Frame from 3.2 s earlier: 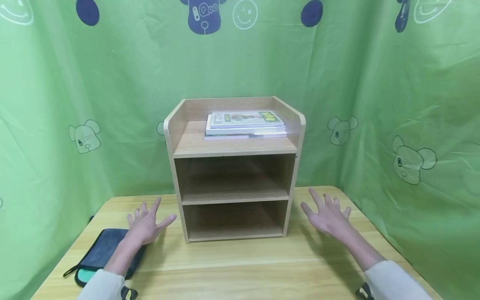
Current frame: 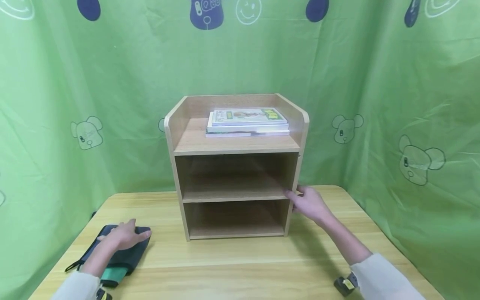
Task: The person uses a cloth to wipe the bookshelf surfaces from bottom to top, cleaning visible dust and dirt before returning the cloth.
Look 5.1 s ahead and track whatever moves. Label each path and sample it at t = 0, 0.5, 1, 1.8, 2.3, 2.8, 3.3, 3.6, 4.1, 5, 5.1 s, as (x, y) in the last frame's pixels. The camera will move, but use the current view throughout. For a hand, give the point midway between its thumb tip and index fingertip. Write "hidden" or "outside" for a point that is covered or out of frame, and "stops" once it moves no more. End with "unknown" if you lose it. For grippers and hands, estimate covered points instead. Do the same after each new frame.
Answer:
blue and green cloth: hidden (116, 250) (123, 243) (199, 255) (229, 225) (214, 234) (215, 235) (237, 235) (265, 234) (215, 234) (215, 234)

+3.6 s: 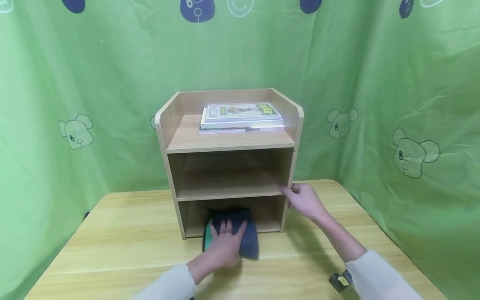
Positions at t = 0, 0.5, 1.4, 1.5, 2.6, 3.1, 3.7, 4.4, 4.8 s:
blue and green cloth: (233, 232) (261, 232) (211, 232) (211, 232) (233, 231) (261, 230) (225, 230) (230, 227) (261, 229)
left hand: (252, 237) (281, 236) (227, 232) (227, 232) (253, 235) (283, 235) (243, 232) (250, 231) (283, 235)

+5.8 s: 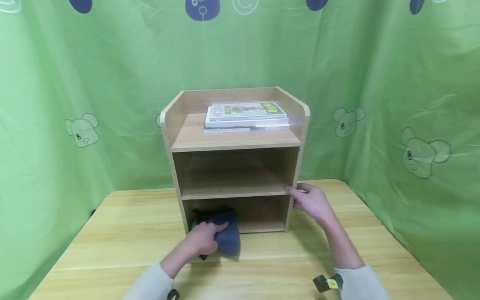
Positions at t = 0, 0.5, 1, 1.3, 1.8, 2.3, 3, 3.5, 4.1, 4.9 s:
blue and green cloth: (219, 231) (224, 231) (266, 231) (270, 227) (284, 222) (290, 215) (289, 214) (274, 230) (278, 233) (292, 216)
left hand: (234, 231) (240, 232) (284, 231) (284, 228) (288, 217) (295, 211) (294, 211) (291, 228) (292, 229) (298, 212)

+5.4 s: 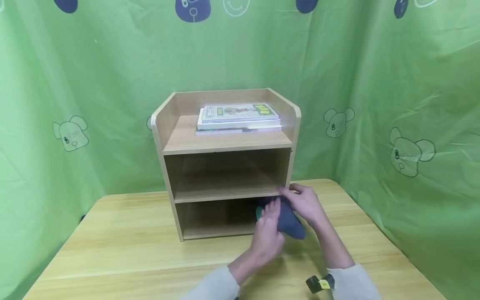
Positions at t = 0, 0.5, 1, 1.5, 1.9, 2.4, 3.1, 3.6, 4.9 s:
blue and green cloth: (282, 217) (268, 232) (242, 237) (210, 234) (227, 233) (243, 231) stops
left hand: (288, 213) (286, 230) (259, 238) (228, 237) (243, 237) (256, 236) (219, 187) (170, 172) (191, 188)

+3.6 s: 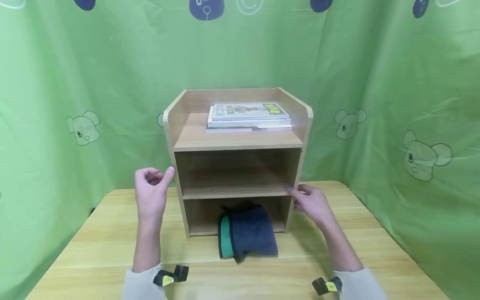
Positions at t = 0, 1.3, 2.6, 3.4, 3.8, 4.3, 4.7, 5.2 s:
blue and green cloth: (248, 232) (248, 232) (248, 232) (244, 231) (241, 230) (214, 230) (204, 228) (195, 226)
left hand: (180, 169) (200, 186) stops
right hand: (299, 187) (301, 187) (289, 213) (252, 235) (249, 231) (222, 236) (211, 233) (208, 220)

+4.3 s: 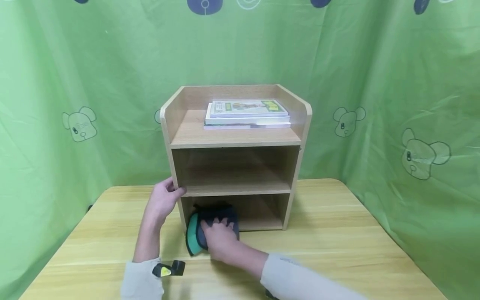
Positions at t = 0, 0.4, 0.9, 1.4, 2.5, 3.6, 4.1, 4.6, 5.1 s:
blue and green cloth: (211, 227) (201, 226) (192, 224) (187, 217) (199, 226) (187, 215) (186, 215) (196, 226) (204, 231)
right hand: (220, 233) (209, 230) (206, 218) (205, 208) (207, 226) (203, 208) (200, 209) (205, 229) (214, 234)

